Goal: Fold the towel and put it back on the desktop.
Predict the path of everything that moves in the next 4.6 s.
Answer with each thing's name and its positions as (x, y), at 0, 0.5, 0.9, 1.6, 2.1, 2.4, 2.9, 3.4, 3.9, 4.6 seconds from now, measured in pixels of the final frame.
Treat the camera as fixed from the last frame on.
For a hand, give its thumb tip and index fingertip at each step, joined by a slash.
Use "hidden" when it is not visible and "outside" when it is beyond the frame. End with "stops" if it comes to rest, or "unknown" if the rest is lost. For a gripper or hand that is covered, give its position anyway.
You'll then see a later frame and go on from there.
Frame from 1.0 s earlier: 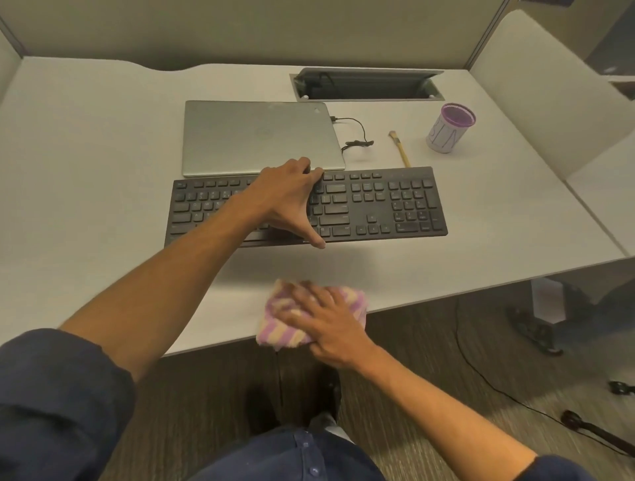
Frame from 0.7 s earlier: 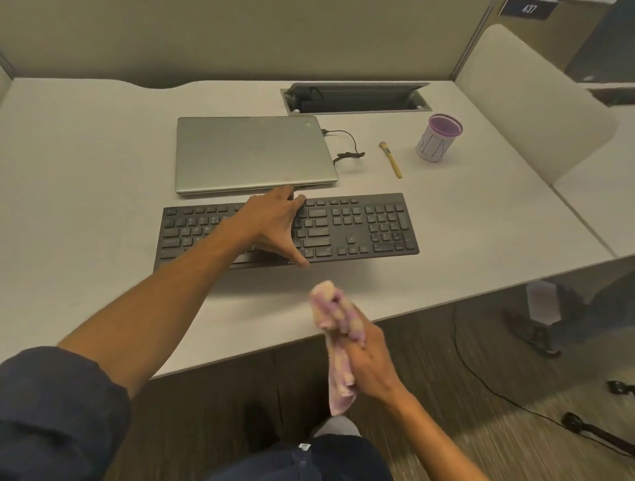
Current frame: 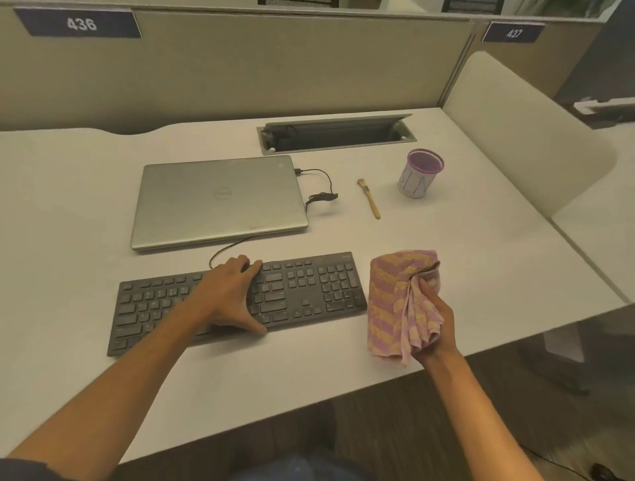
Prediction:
pink and yellow chevron towel: (402, 303) (398, 272) (390, 262) (397, 254) (417, 234) (428, 233) stops
small wooden brush: (369, 198) (369, 198) (369, 198) (369, 198) (369, 198) (369, 198) (369, 198) (369, 198) (386, 179) hidden
left hand: (269, 332)/(260, 260) (332, 283)/(307, 242) (374, 244)/(375, 253) (389, 215)/(402, 226) (392, 217)/(396, 208) (410, 219)/(389, 208) (401, 235)/(407, 220) (376, 223)/(371, 215) (353, 225)/(349, 216) (344, 216)/(341, 206)
right hand: (416, 277)/(394, 276) (389, 255)/(384, 251) (381, 261)/(394, 227) (381, 263)/(395, 214) (429, 237)/(421, 238) (439, 234)/(449, 226) (416, 244)/(412, 225) (378, 205)/(384, 207) (398, 176)/(399, 176) (435, 167)/(445, 152)

